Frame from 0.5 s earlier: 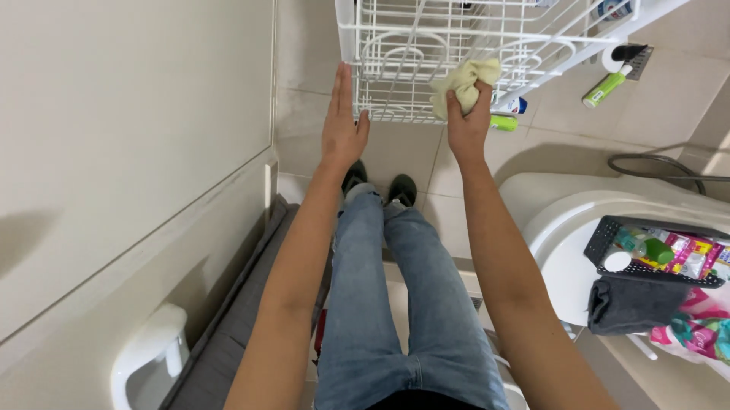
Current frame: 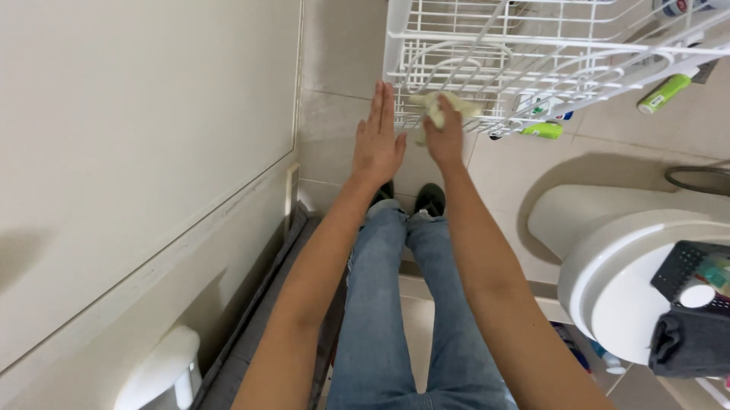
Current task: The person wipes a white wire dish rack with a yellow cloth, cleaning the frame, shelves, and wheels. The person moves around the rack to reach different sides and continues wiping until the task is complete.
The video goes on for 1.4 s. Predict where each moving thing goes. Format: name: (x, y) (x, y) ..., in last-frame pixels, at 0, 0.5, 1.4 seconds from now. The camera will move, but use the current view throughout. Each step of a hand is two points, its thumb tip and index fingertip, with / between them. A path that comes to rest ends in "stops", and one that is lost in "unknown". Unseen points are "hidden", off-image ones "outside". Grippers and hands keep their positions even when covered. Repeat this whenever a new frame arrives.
yellow cloth: (440, 109) (430, 121) (409, 132)
left hand: (402, 135)/(387, 87) (398, 130)/(388, 86) (397, 137)/(401, 92)
right hand: (426, 120)/(439, 97) (417, 152)/(423, 129) (401, 135)/(405, 131)

